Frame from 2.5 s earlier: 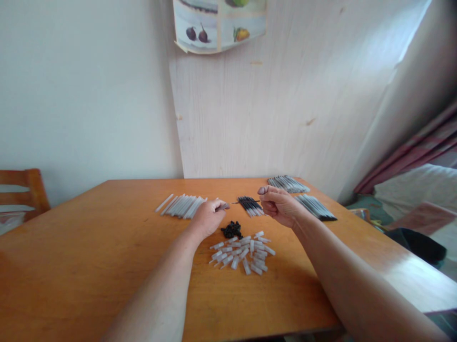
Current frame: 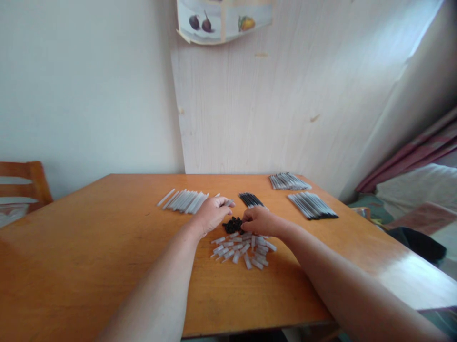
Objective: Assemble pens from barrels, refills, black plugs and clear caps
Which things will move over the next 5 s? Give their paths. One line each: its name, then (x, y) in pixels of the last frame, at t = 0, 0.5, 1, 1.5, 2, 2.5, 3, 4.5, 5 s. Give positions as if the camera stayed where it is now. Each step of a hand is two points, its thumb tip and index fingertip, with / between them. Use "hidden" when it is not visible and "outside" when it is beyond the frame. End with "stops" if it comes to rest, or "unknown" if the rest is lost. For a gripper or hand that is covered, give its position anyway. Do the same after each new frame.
translucent pen barrel: (226, 203) (230, 207) (231, 207) (230, 208) (230, 208) (233, 207) (233, 209) (237, 209) (239, 211)
small black pen plug: (241, 226) (244, 201) (242, 201) (240, 204) (240, 205) (242, 204) (244, 203) stops
left hand: (229, 211)/(235, 209) (235, 211)/(239, 209) (236, 213)/(240, 211) (236, 214)/(241, 212) (237, 215)/(241, 215) (241, 210)/(242, 215) (243, 209)/(243, 216) (245, 210)/(246, 216) (246, 212)/(248, 216)
right hand: (245, 227)/(247, 229) (247, 202)/(250, 207) (245, 203)/(248, 207) (244, 204)/(245, 208) (243, 205)/(243, 208) (246, 203)/(247, 208) (249, 203)/(249, 207) (250, 198)/(251, 209) (246, 201)/(252, 213)

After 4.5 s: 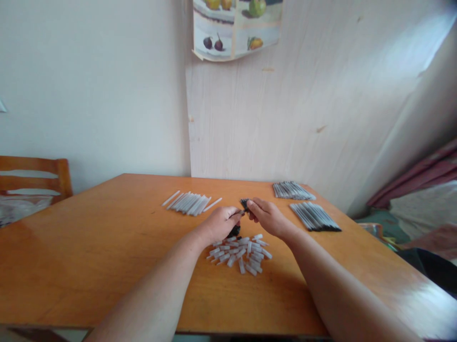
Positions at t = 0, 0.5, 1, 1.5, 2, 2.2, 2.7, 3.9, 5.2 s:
small black pen plug: (246, 210) (245, 209) (244, 208) (245, 208) (245, 208) (245, 208) (248, 207) (250, 202) (251, 201)
right hand: (249, 204)/(250, 215) (245, 207)/(250, 219) (246, 208)/(248, 213) (248, 204)/(249, 214) (245, 207)/(250, 218) (247, 205)/(248, 215) (249, 203)/(251, 211) (251, 199)/(254, 208) (252, 198)/(256, 207)

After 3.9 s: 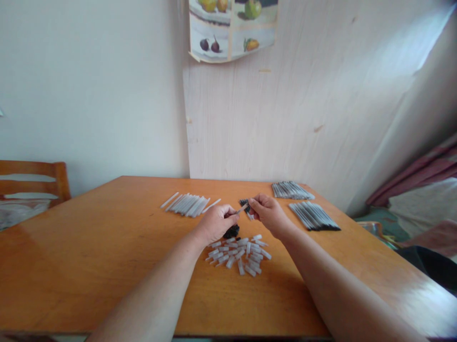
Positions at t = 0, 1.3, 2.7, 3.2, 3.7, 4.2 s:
translucent pen barrel: (239, 211) (240, 213) (227, 206) (225, 206) (222, 202) (217, 198)
small black pen plug: (248, 202) (249, 202) (234, 190) (230, 187) (222, 183) (206, 185)
clear pen cap: hidden hidden (257, 237) (256, 235) (256, 231) (241, 221)
left hand: (239, 218)/(236, 221) (241, 218)/(239, 224) (232, 207)/(231, 211) (230, 206)/(229, 209) (228, 202)/(226, 205) (223, 198)/(220, 200)
right hand: (249, 200)/(253, 208) (250, 198)/(254, 208) (264, 237)/(259, 236) (260, 237)/(258, 235) (260, 234)/(261, 234) (241, 224)/(242, 223)

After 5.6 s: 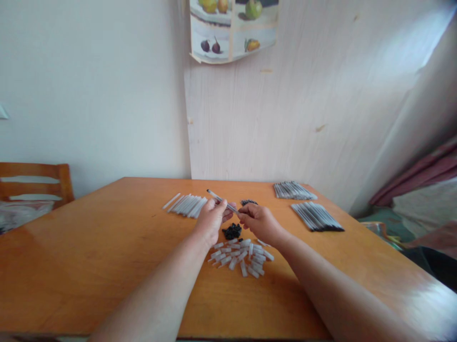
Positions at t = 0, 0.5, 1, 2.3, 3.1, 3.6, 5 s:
translucent pen barrel: (223, 202) (223, 201) (223, 203) (224, 203) (236, 206) (228, 200) (304, 202)
small black pen plug: (208, 190) (208, 190) (208, 192) (206, 194) (223, 209) (234, 219) hidden
clear pen cap: (239, 214) (238, 214) (239, 213) (243, 213) (251, 208) (221, 184) hidden
left hand: (228, 201)/(226, 204) (228, 201)/(225, 204) (228, 201)/(226, 203) (226, 200)/(222, 201) (229, 210)/(232, 208) (232, 204)/(231, 204) (226, 199)/(223, 197)
right hand: (241, 216)/(239, 219) (240, 215)/(240, 220) (240, 215)/(240, 220) (245, 213)/(246, 216) (251, 206)/(253, 210) (241, 214)/(241, 218) (302, 205)/(304, 210)

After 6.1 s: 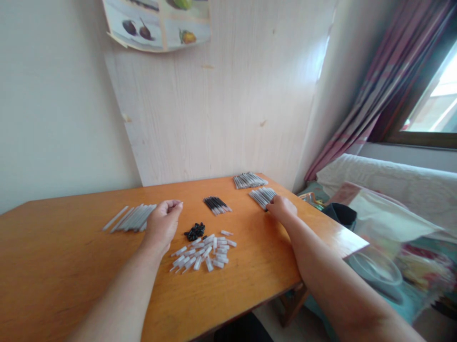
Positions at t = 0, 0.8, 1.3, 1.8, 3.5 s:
right hand: (269, 206)/(271, 207) (273, 203)/(273, 205) (270, 200)/(269, 202) (251, 204)/(253, 209) (248, 208)/(248, 210)

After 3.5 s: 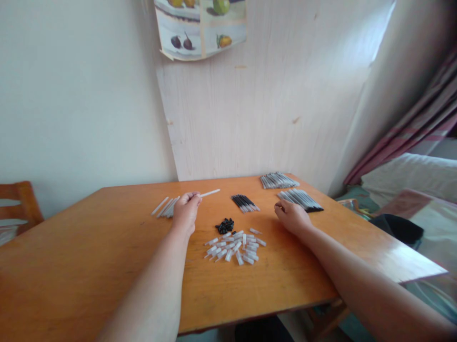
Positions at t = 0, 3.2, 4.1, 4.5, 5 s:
translucent pen barrel: (205, 195) (207, 196) (218, 200) (216, 200) (209, 199)
left hand: (200, 194)/(198, 196) (203, 191)/(201, 196) (210, 192)/(210, 197) (217, 196)/(216, 198) (212, 195)/(210, 199)
right hand: (277, 208)/(277, 210) (215, 261)/(202, 295) (234, 208)/(232, 208) (241, 201)/(238, 203) (260, 208)/(259, 208)

